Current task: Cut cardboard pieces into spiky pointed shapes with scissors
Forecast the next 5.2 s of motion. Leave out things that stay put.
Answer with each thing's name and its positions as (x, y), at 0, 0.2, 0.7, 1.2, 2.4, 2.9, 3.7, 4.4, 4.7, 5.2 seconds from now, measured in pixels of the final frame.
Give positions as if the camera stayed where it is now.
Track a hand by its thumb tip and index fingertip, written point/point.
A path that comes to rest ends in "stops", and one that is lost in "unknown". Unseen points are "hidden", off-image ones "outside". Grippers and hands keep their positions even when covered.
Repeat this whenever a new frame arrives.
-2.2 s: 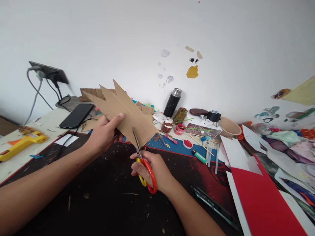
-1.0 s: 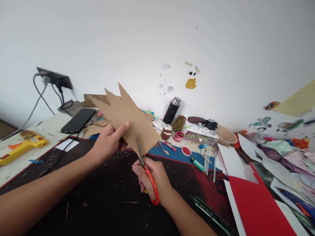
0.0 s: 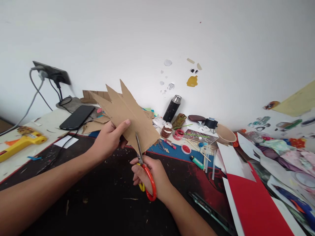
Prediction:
left hand: (132, 121)/(128, 131) (131, 120)/(126, 130) (130, 120)/(126, 130) (132, 120)/(125, 131) (133, 122)/(127, 134) (130, 121)/(127, 132) (132, 123)/(128, 133) (132, 121)/(126, 128) (130, 120)/(125, 127) (126, 117)/(122, 125)
right hand: (128, 165)/(130, 165) (128, 166)/(129, 163) (130, 169)/(128, 164) (128, 180)/(126, 163) (129, 166)/(131, 169) (129, 166)/(133, 170) (132, 165)/(140, 175) (128, 168)/(130, 173) (124, 168)/(128, 170) (126, 163)/(125, 164)

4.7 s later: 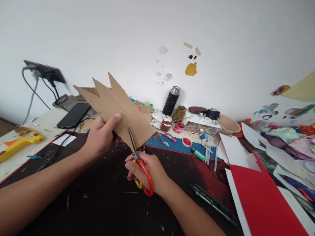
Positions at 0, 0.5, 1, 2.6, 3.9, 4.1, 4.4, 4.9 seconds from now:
spiky brown cardboard piece: (122, 110) (121, 111) (122, 113) (123, 115) (145, 123) (144, 123) (144, 123) (144, 126)
red and yellow scissors: (138, 164) (138, 160) (140, 162) (155, 152) (159, 151) stops
left hand: (123, 114)/(119, 121) (119, 111)/(116, 120) (120, 115)/(119, 124) (121, 106)/(116, 108) (138, 137)/(132, 137) (138, 138)/(133, 137) (138, 137)/(135, 137) (140, 137)/(139, 137)
right hand: (120, 163)/(126, 165) (122, 158)/(124, 159) (125, 161)/(130, 166) (148, 139)/(144, 147) (150, 138)/(151, 146) (149, 139)/(150, 146) (150, 137)/(151, 145) (151, 136)/(151, 144)

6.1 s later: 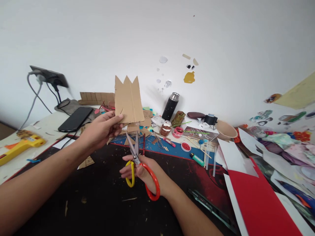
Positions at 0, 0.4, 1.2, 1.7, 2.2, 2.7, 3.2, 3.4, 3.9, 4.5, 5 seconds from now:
spiky brown cardboard piece: (128, 102) (134, 106) (143, 113) stops
red and yellow scissors: (138, 167) (143, 163) stops
left hand: (128, 115)/(121, 120) (132, 121)/(122, 127) (139, 129)/(134, 130) stops
right hand: (137, 166)/(124, 159) (134, 156)/(130, 158) (132, 156)/(132, 157) stops

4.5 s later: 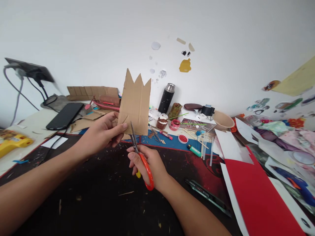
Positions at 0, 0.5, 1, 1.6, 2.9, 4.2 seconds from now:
right hand: (123, 152)/(126, 153) (124, 152)/(126, 152) (124, 153)/(126, 153) (124, 152)/(126, 153) (125, 151)/(127, 153) (132, 152)/(135, 161)

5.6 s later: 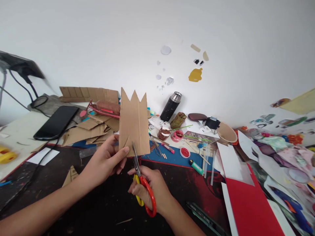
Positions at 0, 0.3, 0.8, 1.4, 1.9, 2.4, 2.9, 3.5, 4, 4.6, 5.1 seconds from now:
right hand: (125, 191)/(126, 176) (127, 197)/(125, 173) (125, 198)/(124, 173) (125, 181)/(128, 181) (127, 176)/(132, 184) (127, 177)/(132, 184) (119, 198)/(126, 176) (121, 187)/(126, 175) (123, 193)/(125, 174) (131, 202)/(122, 177) (130, 208)/(121, 175)

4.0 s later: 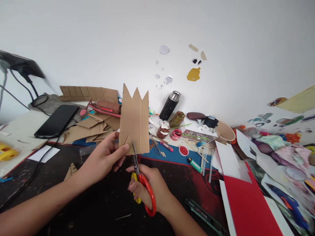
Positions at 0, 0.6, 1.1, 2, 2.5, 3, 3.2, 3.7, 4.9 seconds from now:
spiky brown cardboard piece: (135, 123) (134, 125) (136, 126) (140, 128) (139, 129) stops
left hand: (133, 143)/(129, 142) (132, 143)/(128, 140) (132, 144)/(129, 142) (136, 150)/(131, 145) (137, 150)/(131, 146) (138, 151)/(133, 146) (138, 150)/(133, 145) (137, 150)/(133, 147) (138, 149)/(127, 148)
right hand: (123, 189)/(124, 172) (130, 197)/(122, 174) (129, 203)/(120, 173) (124, 182)/(125, 172) (126, 176)/(126, 172) (125, 176)/(130, 179) (125, 175)/(130, 180) (126, 173)/(133, 182) (131, 172)/(132, 183)

